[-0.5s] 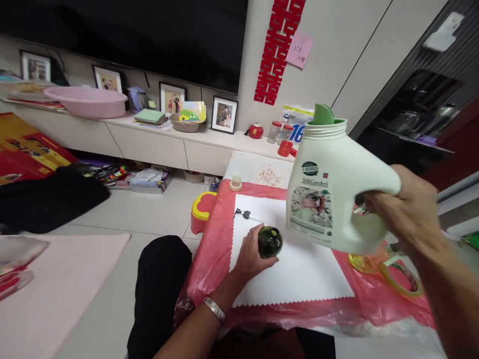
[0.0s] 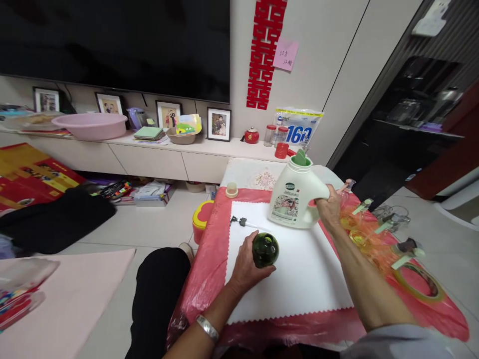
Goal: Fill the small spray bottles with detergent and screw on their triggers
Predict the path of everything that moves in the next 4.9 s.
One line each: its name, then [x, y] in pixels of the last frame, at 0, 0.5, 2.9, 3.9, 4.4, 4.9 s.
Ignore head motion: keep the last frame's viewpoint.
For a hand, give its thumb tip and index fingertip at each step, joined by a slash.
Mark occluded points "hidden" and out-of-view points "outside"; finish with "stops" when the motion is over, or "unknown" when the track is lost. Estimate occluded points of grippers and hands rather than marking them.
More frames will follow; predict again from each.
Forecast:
dark pump head with dip tube: [241, 221] [241, 221] hidden [264, 234] stops
left hand: [270, 268]/[257, 232] [273, 270]/[257, 233] [268, 260]/[254, 225] [273, 243]/[259, 233] stops
right hand: [317, 199]/[317, 195] [314, 212]/[318, 205] unknown

